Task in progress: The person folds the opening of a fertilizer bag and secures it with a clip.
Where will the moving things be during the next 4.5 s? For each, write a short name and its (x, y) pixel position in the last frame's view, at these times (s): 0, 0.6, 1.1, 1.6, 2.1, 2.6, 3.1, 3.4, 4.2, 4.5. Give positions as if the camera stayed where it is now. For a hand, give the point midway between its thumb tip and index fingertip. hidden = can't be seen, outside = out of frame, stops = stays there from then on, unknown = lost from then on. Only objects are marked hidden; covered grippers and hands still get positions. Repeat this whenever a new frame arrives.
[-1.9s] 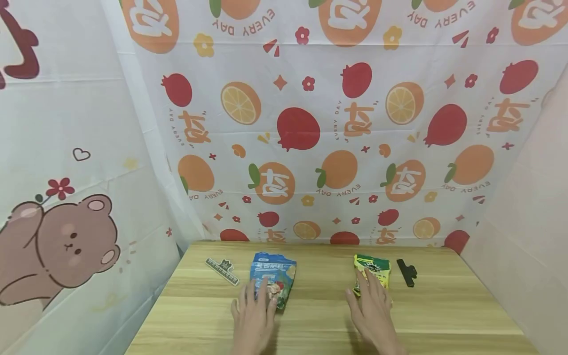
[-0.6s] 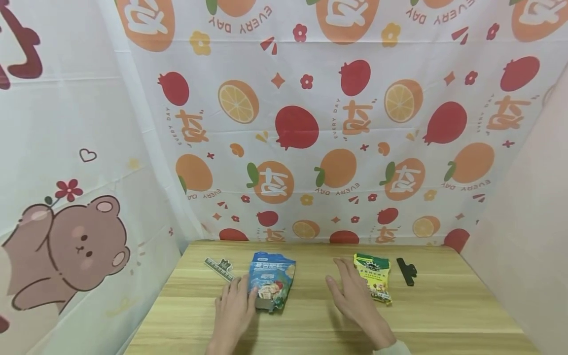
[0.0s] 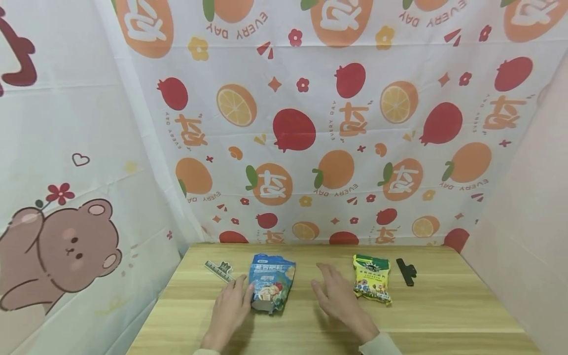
right hand: (300, 274) (285, 278) (279, 282) (273, 283) (272, 283) (270, 282) (269, 280) (268, 281) (267, 276) (267, 274)

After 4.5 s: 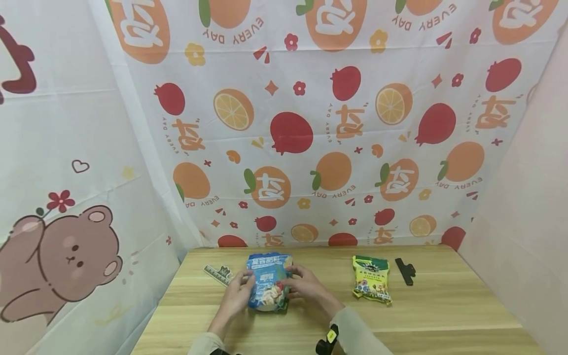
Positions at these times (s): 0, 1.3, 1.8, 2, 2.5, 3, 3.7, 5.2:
blue fertilizer bag: (269, 282) (269, 277) (268, 275) (268, 274) (268, 272) stops
right hand: (268, 277) (268, 273) (268, 272) (268, 271) (268, 270) stops

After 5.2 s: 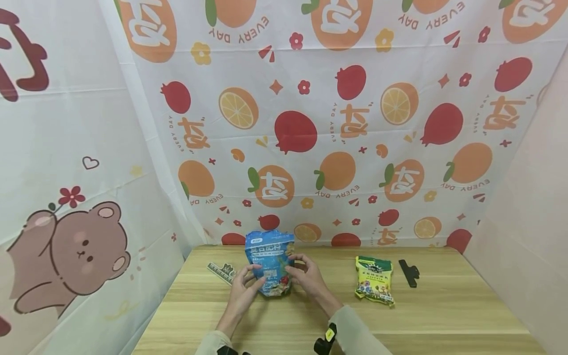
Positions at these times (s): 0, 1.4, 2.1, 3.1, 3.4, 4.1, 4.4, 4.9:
blue fertilizer bag: (271, 267) (270, 273) (272, 275) stops
left hand: (248, 274) (242, 262) (243, 263) (247, 260) (253, 259) stops
right hand: (272, 264) (266, 256) (265, 257) (264, 258) (262, 259) (257, 260) stops

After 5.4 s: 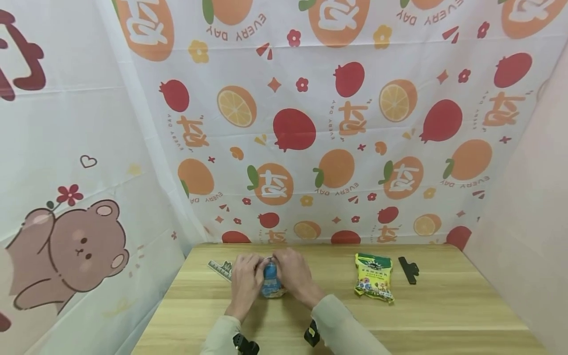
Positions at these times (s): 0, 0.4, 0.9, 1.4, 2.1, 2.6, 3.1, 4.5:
left hand: (251, 263) (251, 262) (249, 263) (244, 262) (234, 265) (236, 263) (236, 263) (232, 270)
right hand: (258, 261) (259, 260) (260, 261) (261, 262) (265, 260) (267, 261) (272, 263) (275, 263)

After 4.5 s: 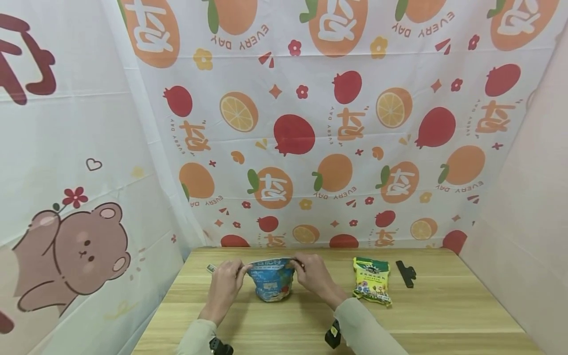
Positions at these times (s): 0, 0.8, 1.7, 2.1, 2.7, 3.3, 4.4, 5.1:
left hand: (232, 272) (240, 264) (273, 263) (269, 264) (266, 265) (261, 266) (254, 270) (246, 266)

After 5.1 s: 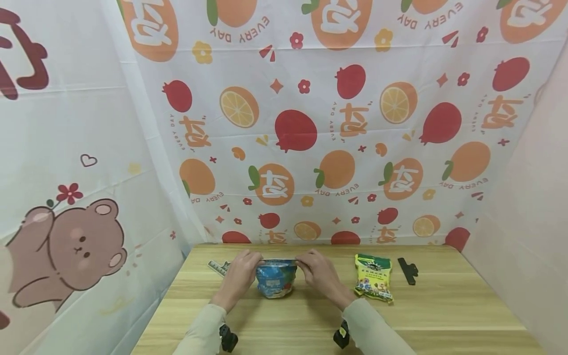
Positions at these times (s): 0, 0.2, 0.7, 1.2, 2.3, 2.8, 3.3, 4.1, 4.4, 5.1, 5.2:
silver metal clip: (220, 268) (220, 268) (220, 268) (220, 268) (220, 268) (220, 268) (239, 272) (234, 280) (234, 279) (230, 269) (230, 266)
left hand: (247, 264) (239, 264) (241, 261) (241, 264) (218, 272) (204, 273) (213, 273) (212, 279) (210, 278) (207, 270) (207, 266)

